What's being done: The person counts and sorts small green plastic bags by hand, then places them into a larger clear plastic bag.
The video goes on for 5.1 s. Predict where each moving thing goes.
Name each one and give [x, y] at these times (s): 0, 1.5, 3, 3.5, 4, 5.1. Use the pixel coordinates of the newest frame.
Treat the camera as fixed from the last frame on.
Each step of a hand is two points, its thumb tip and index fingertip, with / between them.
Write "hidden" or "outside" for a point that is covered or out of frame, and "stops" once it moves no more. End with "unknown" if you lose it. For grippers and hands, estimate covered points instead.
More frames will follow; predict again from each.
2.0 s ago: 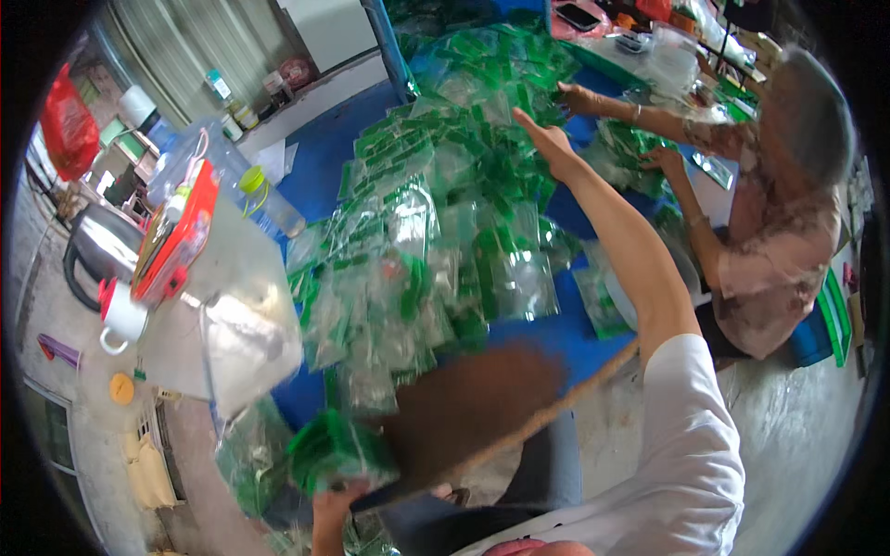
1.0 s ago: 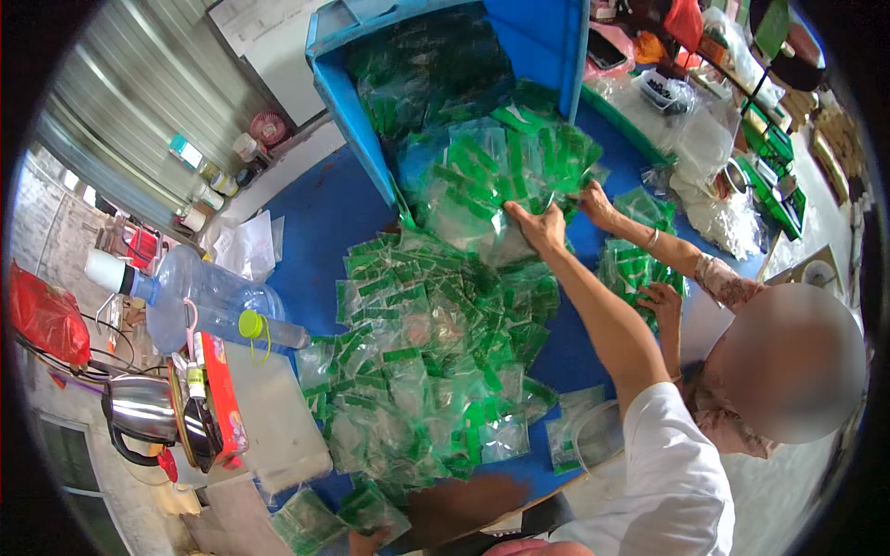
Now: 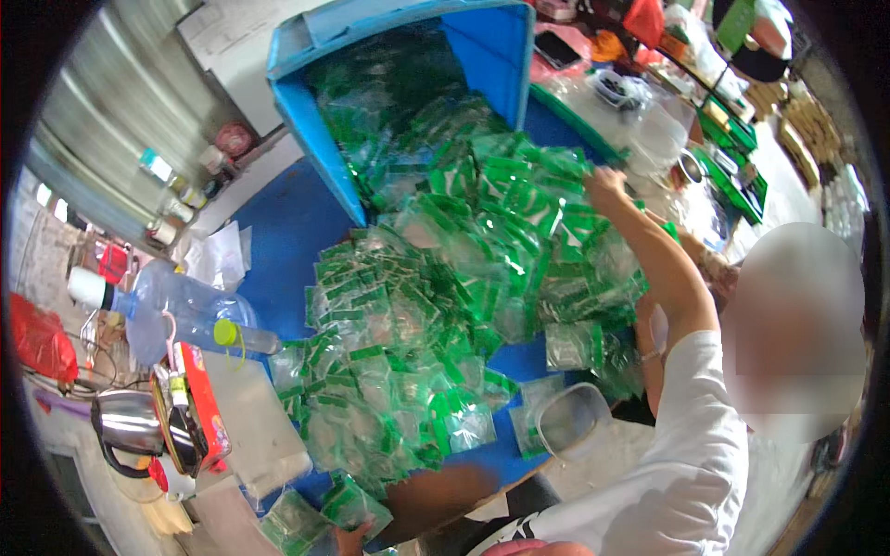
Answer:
thick stack of small green bags: [355, 507] [342, 529] [357, 529] [365, 521] [399, 488] [411, 489]
heap of loose small green bags: [535, 229] [561, 213] [561, 229] [559, 238] stops
left hand: [355, 521]/[349, 511] outside/[350, 547] [358, 544]/[352, 522] [388, 527]/[362, 514] [422, 506]/[377, 481] [433, 518]/[366, 486]
right hand: [592, 194]/[589, 186] [579, 237]/[610, 216] [523, 296]/[514, 274] [402, 545]/[369, 498] [419, 501]/[411, 472] [429, 501]/[416, 465]

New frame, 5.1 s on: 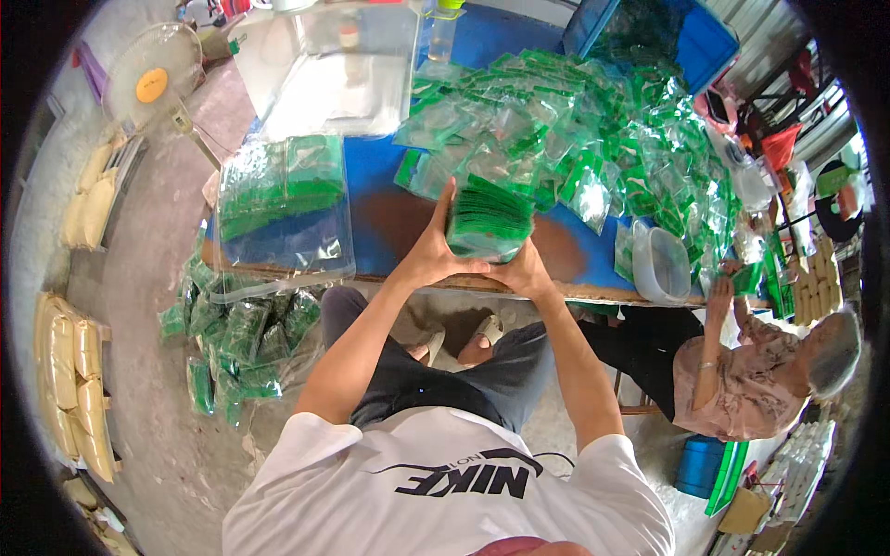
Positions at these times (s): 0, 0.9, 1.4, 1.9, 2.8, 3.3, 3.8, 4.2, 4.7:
thick stack of small green bags: [489, 220] [434, 307] [432, 319] [477, 221] [405, 219] [391, 221] [378, 223] [367, 222] hidden
large clear plastic bag of green packets: [282, 202] [282, 202] [282, 202] [284, 198] [307, 212] [325, 214] [339, 224] [337, 229] [349, 221]
left hand: [490, 268]/[448, 177] [438, 337]/[461, 275] [425, 326]/[386, 260] [240, 247]/[250, 219] [359, 215]/[352, 215] [404, 206]/[393, 192] [298, 180]/[309, 173] [279, 186]/[307, 181] [302, 174]/[324, 171]
right hand: [475, 266]/[506, 208] [473, 294]/[409, 304] [438, 341]/[456, 266] [475, 248]/[526, 206] [404, 212]/[402, 207] [396, 222]/[381, 194] [383, 191]/[374, 201] [360, 185]/[377, 192] [380, 209]/[407, 185]

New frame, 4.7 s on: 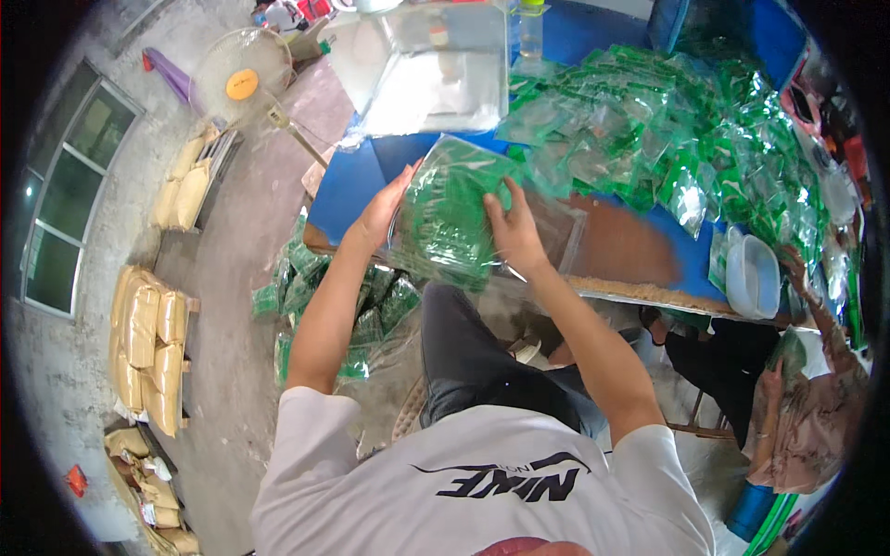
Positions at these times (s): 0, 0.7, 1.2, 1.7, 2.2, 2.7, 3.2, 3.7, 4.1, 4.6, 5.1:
large clear plastic bag of green packets: [456, 215] [478, 222] [470, 210] [469, 210] [470, 216] [471, 212] [472, 211] [480, 214] [474, 213] [474, 208] [435, 150]
thin adhesive backing strip: hidden hidden hidden hidden hidden [419, 333] [678, 365] hidden hidden hidden hidden
left hand: [410, 167]/[432, 166] [452, 218]/[446, 162] [441, 284]/[387, 237] [445, 323]/[430, 307] [432, 338]/[421, 324] [402, 288]/[386, 267] [412, 182]/[390, 176] [403, 293]/[419, 284] [414, 302]/[421, 296] [413, 289]/[414, 285] [300, 118]/[310, 116]
right hand: [487, 206]/[513, 183] [504, 226]/[499, 231] [473, 280]/[472, 271] [441, 295]/[428, 278] [437, 312]/[427, 298] [433, 345]/[435, 336] [692, 401]/[689, 407] [589, 273]/[583, 257] [577, 267]/[573, 257] [578, 245]/[575, 235] [544, 60]/[543, 68]

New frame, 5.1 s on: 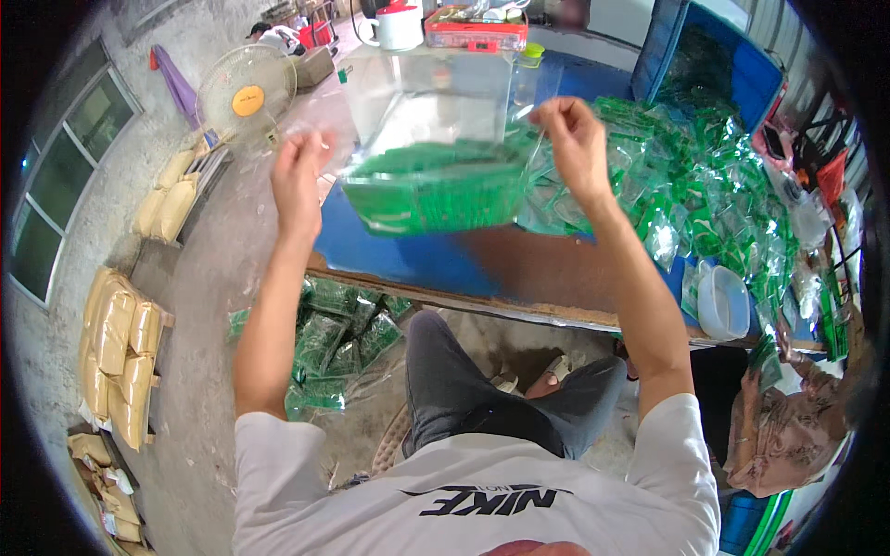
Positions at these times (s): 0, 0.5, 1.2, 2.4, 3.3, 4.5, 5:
large clear plastic bag of green packets: [435, 183] [447, 204] [447, 283] [450, 311] hidden hidden hidden
left hand: [317, 138]/[326, 138] [349, 148]/[351, 154] [356, 277]/[361, 297] [374, 295]/[393, 297] [208, 383]/[216, 389] [249, 345]/[249, 358] [325, 330]/[321, 344]
right hand: [541, 109]/[539, 116] [536, 135]/[536, 150] [530, 275]/[539, 288] [484, 258]/[486, 260] [535, 231]/[549, 218] [581, 175]/[602, 149] [589, 196]/[625, 182]

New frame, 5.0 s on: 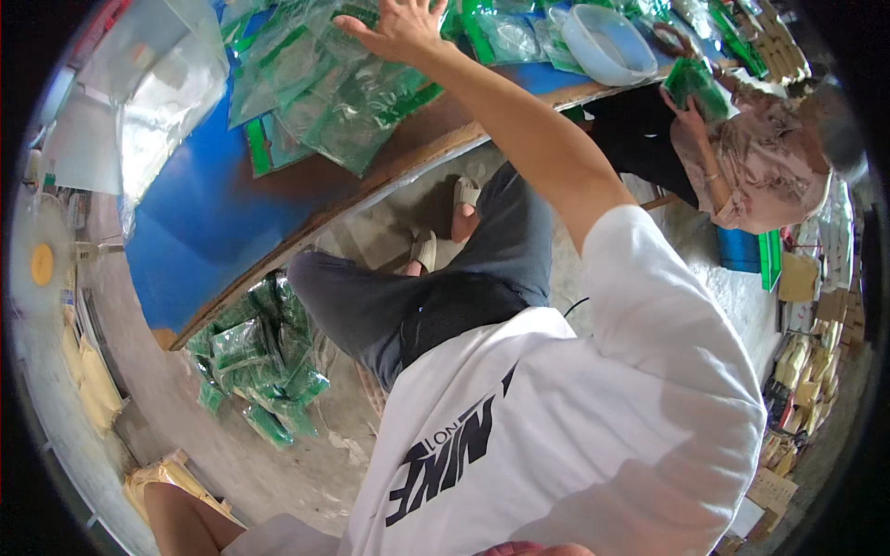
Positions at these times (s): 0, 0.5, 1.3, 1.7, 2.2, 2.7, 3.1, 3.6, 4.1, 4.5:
fanned stack of small green bags: hidden hidden [308, 237] [272, 252] [269, 252] [347, 232] [324, 229] [286, 270] [271, 268] [275, 262]
left hand: [214, 418]/[226, 429] [369, 297]/[354, 296] [328, 253]/[316, 241] [302, 270]/[297, 256] [294, 272]/[287, 259] [382, 259]/[371, 241] [341, 252]/[333, 237] [314, 301]/[302, 269] [291, 292]/[283, 272] [295, 288]/[285, 269]
right hand: [352, 20]/outside [539, 126]/[524, 98] [316, 171]/[312, 160] [327, 250]/[302, 232] [300, 219]/[306, 217] [354, 174]/[344, 149] [395, 183]/[394, 127] [369, 221]/[342, 192] [304, 174]/[295, 136] [310, 161]/[310, 122]

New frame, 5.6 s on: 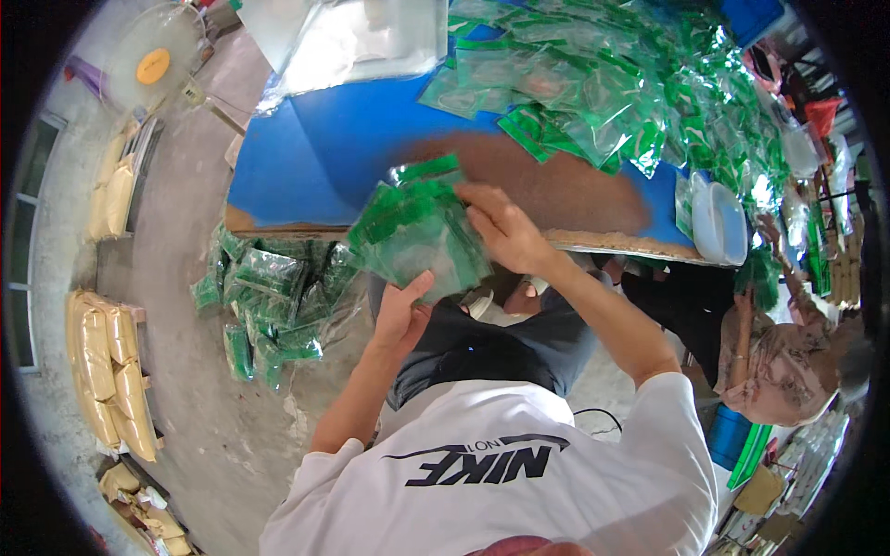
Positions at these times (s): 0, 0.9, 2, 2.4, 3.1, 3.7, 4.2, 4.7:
fanned stack of small green bags: [419, 236] [443, 216] [452, 187] [402, 244] [406, 236] [406, 239] [432, 235] [415, 243]
left hand: [430, 274]/[423, 248] [428, 260]/[435, 231] [454, 228]/[442, 189] [405, 275]/[402, 245] [412, 277]/[401, 251] [403, 273]/[404, 249] [422, 275]/[421, 247] [406, 283]/[411, 254]
right hand: [471, 208]/[465, 182] [494, 207]/[492, 190] [469, 220]/[469, 152] [471, 125]/[498, 78] [473, 189]/[480, 159] [467, 280]/[453, 237] [489, 176]/[501, 140] [536, 149]/[566, 117]

